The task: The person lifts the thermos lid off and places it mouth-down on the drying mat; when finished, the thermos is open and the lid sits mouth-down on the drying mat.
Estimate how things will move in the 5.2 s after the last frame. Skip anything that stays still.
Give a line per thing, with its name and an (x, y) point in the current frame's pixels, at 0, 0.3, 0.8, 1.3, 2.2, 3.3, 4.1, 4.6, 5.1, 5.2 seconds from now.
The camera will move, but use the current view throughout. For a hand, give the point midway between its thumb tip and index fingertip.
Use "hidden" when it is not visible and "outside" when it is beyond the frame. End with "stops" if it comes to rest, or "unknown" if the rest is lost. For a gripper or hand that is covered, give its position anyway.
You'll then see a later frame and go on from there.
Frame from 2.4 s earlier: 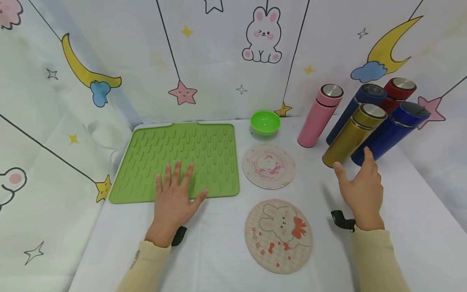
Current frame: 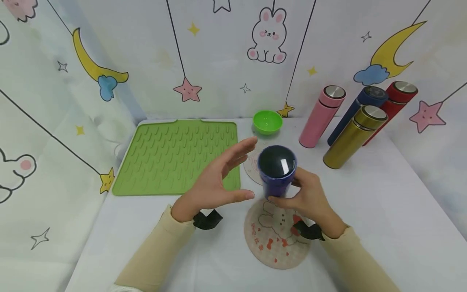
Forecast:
royal blue thermos body: (276, 186) (267, 197) (278, 172) (279, 171) (279, 170) hidden (275, 182) (308, 172) (344, 167) (355, 166)
royal blue thermos lid: (277, 163) (259, 181) (258, 170) (266, 177) (259, 169) (264, 189) (237, 160) (224, 142) (215, 131) (216, 132)
left hand: (254, 170) (264, 180) (264, 172) (268, 180) (265, 173) (268, 190) (238, 161) (227, 141) (218, 131) (218, 130)
right hand: (276, 184) (263, 192) (270, 177) (270, 186) (272, 176) (269, 184) (274, 184) (306, 179) (342, 173) (352, 172)

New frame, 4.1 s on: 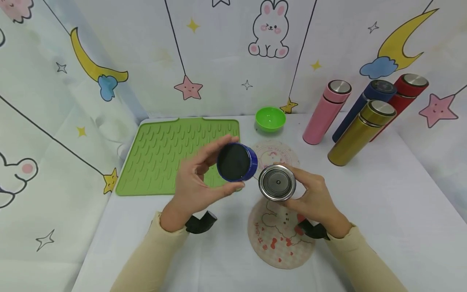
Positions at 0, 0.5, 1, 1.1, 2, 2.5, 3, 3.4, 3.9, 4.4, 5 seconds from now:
royal blue thermos body: (277, 182) (313, 171) (351, 165) (362, 164) (417, 163) (437, 166) stops
royal blue thermos lid: (236, 162) (225, 142) (217, 130) (218, 130) (215, 131) stops
left hand: (239, 161) (228, 140) (220, 129) (219, 129) (216, 129) (216, 129) (216, 130) (210, 133) (206, 165) (213, 190) (213, 191)
right hand: (277, 184) (310, 178) (348, 172) (358, 170) (412, 168) (433, 170) (434, 171) (448, 187) (390, 178) (360, 141) (354, 139)

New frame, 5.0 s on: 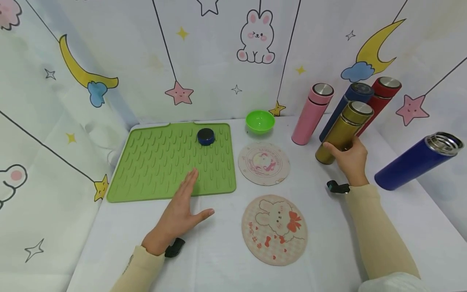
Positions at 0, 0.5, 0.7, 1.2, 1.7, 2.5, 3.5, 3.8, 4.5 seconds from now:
gold thermos body: (338, 139) (321, 152) (304, 160) (290, 173) (273, 187) (273, 187) (278, 179) (277, 189) (280, 176)
gold thermos lid with steel top: (358, 112) (339, 126) (316, 136) (271, 178) (258, 203) (256, 201) (260, 195) (265, 216) (260, 193)
left hand: (206, 192) (219, 189) (232, 186) (264, 182) (260, 200) (260, 201) (263, 198) (267, 218) (262, 193)
right hand: (338, 138) (320, 152) (302, 162) (273, 186) (268, 188) (269, 191) (275, 179) (271, 193) (276, 174)

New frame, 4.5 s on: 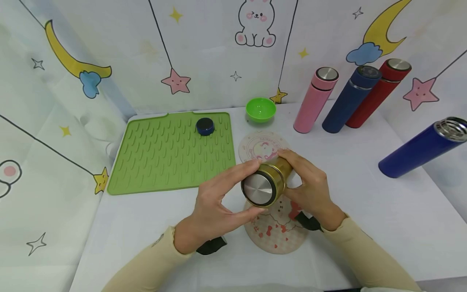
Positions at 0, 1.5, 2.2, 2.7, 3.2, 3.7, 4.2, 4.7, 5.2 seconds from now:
gold thermos body: (281, 170) (345, 155) (406, 167) (438, 174) (444, 176) (445, 176) (448, 179) (431, 189) (431, 189)
gold thermos lid with steel top: (260, 187) (208, 157) (180, 151) (169, 146) (157, 139) (156, 133) stops
left hand: (263, 188) (211, 158) (182, 151) (168, 145) (157, 137) (155, 131) (156, 133) (152, 134) (159, 147)
right hand: (277, 166) (337, 162) (393, 174) (422, 183) (438, 185) (443, 188) (445, 187) (456, 194) (454, 203)

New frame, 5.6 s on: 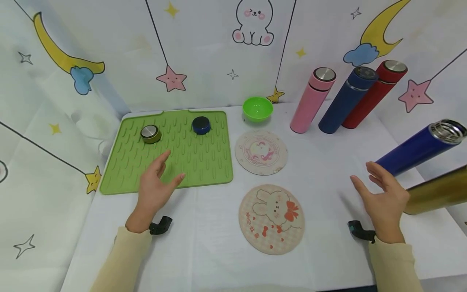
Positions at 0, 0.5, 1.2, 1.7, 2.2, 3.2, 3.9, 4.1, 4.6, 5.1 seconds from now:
pink thermos body: (307, 109) (307, 109) (308, 109) (308, 109) (306, 118) (256, 190) hidden hidden hidden hidden
pink thermos lid with steel top: (323, 78) (323, 78) (323, 79) (323, 79) (322, 88) (256, 168) (250, 185) (248, 176) (251, 171) (250, 203)
left hand: (176, 163) (182, 170) (188, 173) (189, 174) (199, 174) (259, 169) (259, 186) (256, 178) (252, 177) (259, 203)
right hand: (363, 170) (331, 137) (311, 106) (310, 104) (308, 113) (254, 189) (254, 191) (256, 181) (257, 178) (256, 193)

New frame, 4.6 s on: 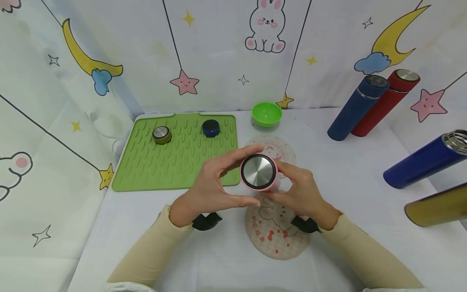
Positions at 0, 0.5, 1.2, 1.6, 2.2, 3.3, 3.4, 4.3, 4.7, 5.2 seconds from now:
pink thermos body: hidden hidden (277, 172) (275, 188) (273, 172) (269, 186) (271, 185) (319, 156) (335, 147) (368, 138)
pink thermos lid with steel top: (259, 172) (258, 203) (257, 179) (259, 200) (258, 184) (242, 172) (238, 169) (195, 144) (187, 135) (183, 135)
left hand: (260, 178) (266, 204) (262, 182) (265, 200) (263, 185) (245, 174) (241, 170) (198, 143) (189, 132) (185, 131)
right hand: (265, 180) (264, 195) (272, 176) (266, 193) (269, 182) (271, 184) (274, 183) (319, 161) (335, 149) (368, 138)

